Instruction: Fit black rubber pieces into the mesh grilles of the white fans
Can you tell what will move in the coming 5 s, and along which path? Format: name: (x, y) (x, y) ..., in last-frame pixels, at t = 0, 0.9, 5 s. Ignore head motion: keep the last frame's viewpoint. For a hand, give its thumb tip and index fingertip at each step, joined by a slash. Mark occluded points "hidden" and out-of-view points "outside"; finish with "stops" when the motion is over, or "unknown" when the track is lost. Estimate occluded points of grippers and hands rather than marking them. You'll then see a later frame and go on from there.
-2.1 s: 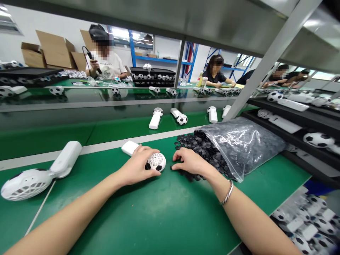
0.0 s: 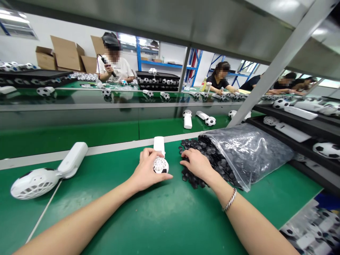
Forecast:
white soccer-ball handheld fan: (160, 157) (165, 157) (170, 126)
white soccer-ball handheld fan: (50, 175) (50, 175) (98, 169)
left hand: (169, 176)/(164, 158) (158, 170)/(162, 155) (113, 155)/(115, 149)
right hand: (182, 161)/(182, 158) (166, 166)/(161, 168) (182, 150)/(178, 146)

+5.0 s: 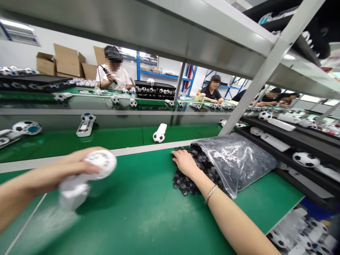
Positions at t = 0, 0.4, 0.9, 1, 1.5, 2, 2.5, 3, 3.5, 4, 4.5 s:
white soccer-ball handheld fan: (89, 175) (134, 173) (132, 171) (134, 180) (146, 169) (148, 169) (147, 169) (148, 167) (145, 171) (147, 167) (147, 167)
small black rubber piece: hidden hidden hidden hidden (165, 160) (156, 173) (154, 174) (152, 173) (150, 176) (148, 173) (147, 174)
left hand: (106, 160)/(109, 155) (146, 177)/(151, 159) (141, 175)/(144, 161) (138, 184)/(147, 167) (152, 181)/(146, 157) (155, 179)/(156, 157) (155, 177)/(155, 157) (154, 176)/(155, 158) (143, 175)/(155, 161) (142, 168)/(159, 161) (158, 185)/(158, 161)
right hand: (174, 158)/(171, 153) (175, 157)/(174, 156) (176, 156)/(170, 154) (173, 158)/(169, 157) (167, 161)/(165, 159) (159, 173)/(156, 173) (157, 174)/(155, 175) (154, 174)/(156, 162) (176, 161)/(176, 160) (169, 164)/(167, 164) (158, 177)/(158, 178)

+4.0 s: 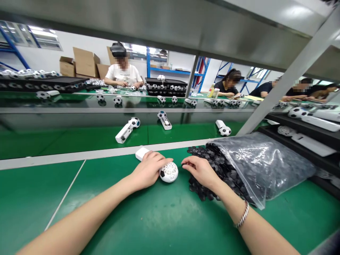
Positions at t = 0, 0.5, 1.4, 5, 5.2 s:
white soccer-ball handheld fan: (161, 167) (161, 167) (164, 168) hidden (168, 163)
left hand: (157, 168)/(174, 161) (174, 186)/(172, 161) (170, 187)/(176, 165) unknown
right hand: (184, 165)/(182, 164) (173, 178)/(173, 179) (191, 158)/(193, 157) (186, 172)/(183, 169) (189, 172)/(185, 170)

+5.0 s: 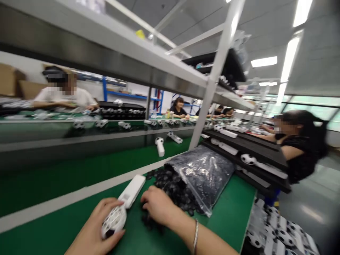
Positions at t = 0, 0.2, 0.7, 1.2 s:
right hand: (145, 207)/(142, 204) (148, 205)/(144, 205) (129, 216)/(128, 219) (122, 219)/(118, 223)

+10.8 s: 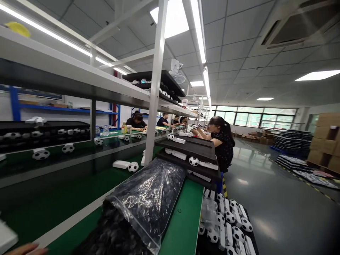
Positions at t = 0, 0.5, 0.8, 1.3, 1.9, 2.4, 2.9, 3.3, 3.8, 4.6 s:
pile of black rubber pieces: (109, 234) (109, 234) (109, 234) (105, 254) outside outside outside outside outside outside

